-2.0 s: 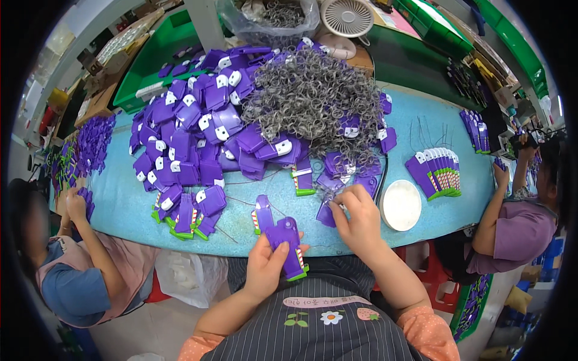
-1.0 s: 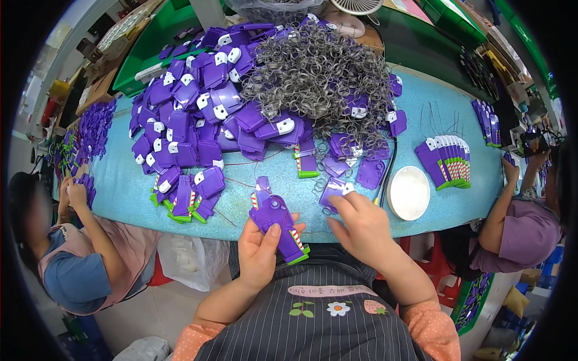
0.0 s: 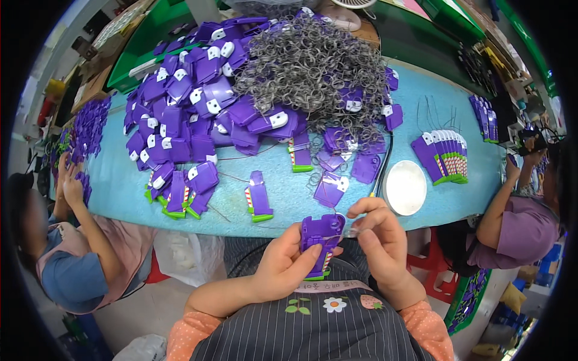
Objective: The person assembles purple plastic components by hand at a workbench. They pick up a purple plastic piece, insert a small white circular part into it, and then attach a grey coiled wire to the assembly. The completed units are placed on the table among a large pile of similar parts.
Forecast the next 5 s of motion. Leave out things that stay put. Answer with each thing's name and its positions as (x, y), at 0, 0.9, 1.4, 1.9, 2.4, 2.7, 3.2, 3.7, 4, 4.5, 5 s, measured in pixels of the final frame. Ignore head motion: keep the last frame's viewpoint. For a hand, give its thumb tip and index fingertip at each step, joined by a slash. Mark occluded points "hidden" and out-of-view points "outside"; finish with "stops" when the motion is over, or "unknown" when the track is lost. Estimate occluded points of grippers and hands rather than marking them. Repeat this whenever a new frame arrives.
purple wing with green tip: (318, 264) (329, 273) (302, 272) (304, 280) (305, 283) (304, 276) (309, 253) (306, 244) (310, 249) (308, 234) (325, 247)
purple housing base: (322, 232) (335, 264) (300, 251) (308, 246) (304, 253) (310, 247) (312, 251) (293, 236) (295, 240) (266, 223) (308, 240)
purple cover with white corner: (331, 190) (331, 190) (330, 188) (328, 248) (310, 252) (310, 244) (310, 246) (290, 231) (294, 235) (268, 217) (311, 235)
grey coiled spring: (349, 233) (346, 261) (310, 245) (318, 237) hidden hidden hidden hidden hidden hidden hidden
left hand: (317, 248)/(327, 223) (325, 276)/(335, 264) (298, 264)/(313, 243) (308, 269)/(317, 239) (312, 269)/(318, 247) (307, 254)/(314, 245) (313, 257)/(318, 240) (290, 235)/(293, 224) (295, 242)/(297, 233) (265, 224)/(266, 216) (303, 248)/(296, 223)
right hand: (359, 233)/(360, 231) (355, 262)/(359, 253) (334, 204)/(344, 183) (338, 252)/(335, 233) (321, 250)/(314, 232) (323, 241)/(325, 223) (321, 258)/(329, 242) (315, 254)/(317, 251) (310, 251)/(314, 246) (317, 256)/(317, 244) (331, 247)/(333, 232)

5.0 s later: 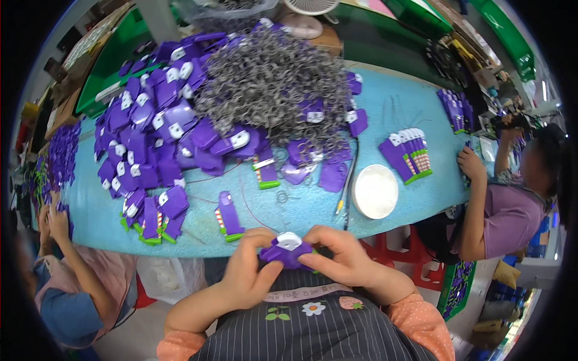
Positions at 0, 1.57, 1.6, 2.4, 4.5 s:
purple wing with green tip: (300, 261) (407, 166) stops
purple cover with white corner: (284, 251) (394, 147) stops
purple wing with green tip: (173, 227) (173, 227) (173, 227) (251, 273) (254, 256)
purple housing base: hidden (212, 231) (193, 228) (247, 241) (265, 244)
purple cover with white corner: hidden (265, 225) (265, 217) (256, 203) (256, 203)
left hand: (280, 262)/(270, 239) (206, 237)/(208, 226) (193, 232)/(196, 223) (242, 244)/(255, 232) (264, 256)/(260, 240)
right hand: (307, 259)/(308, 244) (262, 251)/(259, 210) (262, 247)/(257, 205) (296, 244)/(280, 240) (277, 249)/(268, 234)

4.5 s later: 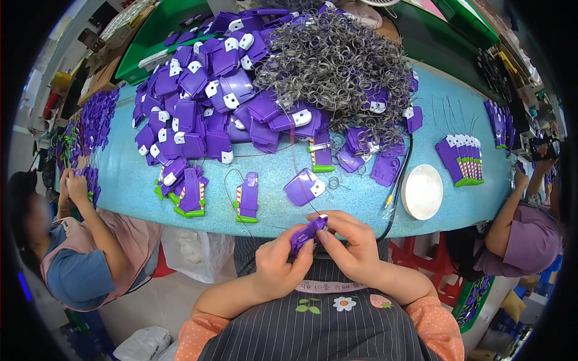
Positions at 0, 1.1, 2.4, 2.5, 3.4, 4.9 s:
purple wing with green tip: (303, 242) (306, 264) (325, 275) (322, 276) (315, 286) (332, 245)
purple housing base: (310, 230) (295, 232) (335, 250) (337, 256) (314, 252) (306, 230)
purple cover with white corner: (304, 187) (304, 187) (304, 187) (304, 187) (329, 252) (307, 227)
grey coiled spring: hidden (408, 201) (349, 246) (349, 253) hidden hidden
left hand: (307, 242)/(305, 225) (297, 244)/(302, 224) (327, 265)/(340, 246) (325, 268)/(338, 252) (315, 274)/(325, 241) (309, 236)/(311, 222)
right hand: (322, 236)/(315, 220) (412, 211)/(412, 214) (360, 248)/(365, 240) (361, 250)/(365, 241) (336, 251)/(331, 236) (340, 262)/(341, 249)

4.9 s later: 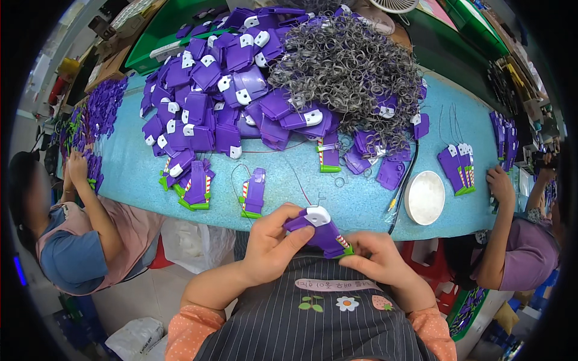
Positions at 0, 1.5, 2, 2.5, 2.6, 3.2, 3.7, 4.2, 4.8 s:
purple wing with green tip: (334, 244) (457, 179) stops
purple cover with white corner: (311, 225) (452, 159) (447, 161) stops
purple housing base: hidden hidden hidden (241, 152) (245, 159) (304, 214) (374, 242) (353, 256) (306, 242)
purple cover with white corner: hidden hidden hidden (245, 150) (249, 158) (306, 206) (372, 231) (353, 250) (312, 241)
left hand: (312, 234)/(315, 219) (274, 138)/(274, 113) (265, 127)/(266, 108) (230, 164)/(232, 150) (236, 177)/(236, 161) (287, 221)/(292, 208) (358, 246)/(364, 234) (334, 252)/(354, 250) (297, 260)/(305, 228)
right hand: (341, 261)/(342, 248) (461, 188)/(468, 186) (380, 312)/(372, 305) (364, 300)/(358, 292) (362, 299)/(355, 291) (364, 299)/(356, 292) (368, 290)/(370, 290) (342, 276)/(383, 235) (305, 263)/(317, 220)

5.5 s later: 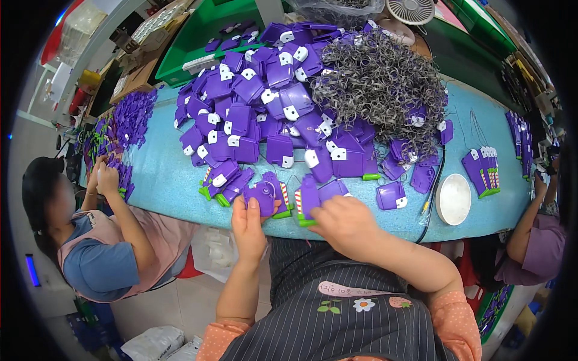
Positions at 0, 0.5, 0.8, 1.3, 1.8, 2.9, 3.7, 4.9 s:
purple wing with green tip: (307, 200) (354, 208) (346, 234) (340, 242) (362, 256) (366, 246) (363, 243) (363, 265)
purple housing base: (260, 198) (337, 188) (329, 220) (323, 206) (364, 249) (361, 236) (364, 235) (359, 239)
left hand: (252, 198)/(259, 192) (335, 193)/(347, 184) (324, 226)/(332, 210) (319, 216)/(334, 203) (360, 258)/(363, 249) (360, 249)/(365, 233) (360, 243)/(359, 225) (361, 253)/(367, 235)
right hand: (317, 229)/(317, 214) (355, 239)/(354, 236) (348, 244)/(345, 249) (349, 259)/(338, 254) (398, 213)/(386, 208) (379, 232)/(386, 228) (372, 240)/(371, 222) (374, 246)/(377, 245)

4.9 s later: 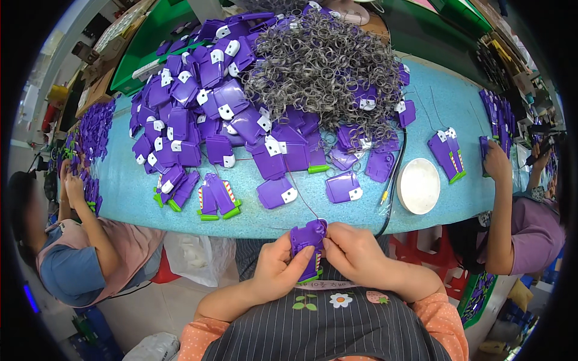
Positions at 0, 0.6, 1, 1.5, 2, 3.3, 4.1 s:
purple wing with green tip: (310, 265) (291, 264) (297, 262) (319, 245) (334, 259) (337, 285) (325, 257)
purple housing base: (308, 236) (291, 238) (290, 233) (312, 215) (328, 230) (350, 257) (316, 230)
purple cover with white corner: (343, 188) (341, 186) (356, 191) stops
grey coiled spring: hidden hidden (340, 184) (339, 228) (422, 204) (364, 253) (325, 221)
left hand: (311, 251)/(317, 232) (291, 250)/(300, 232) (293, 245)/(301, 227) (317, 228)/(322, 210) (328, 245)/(338, 226) (341, 272)/(360, 253) (321, 245)/(320, 222)
right hand: (325, 243)/(329, 242) (337, 197)/(340, 190) (342, 187)/(346, 181) (345, 231)/(349, 223) (430, 209)/(433, 208) (372, 239)/(369, 238) (333, 231)/(329, 220)

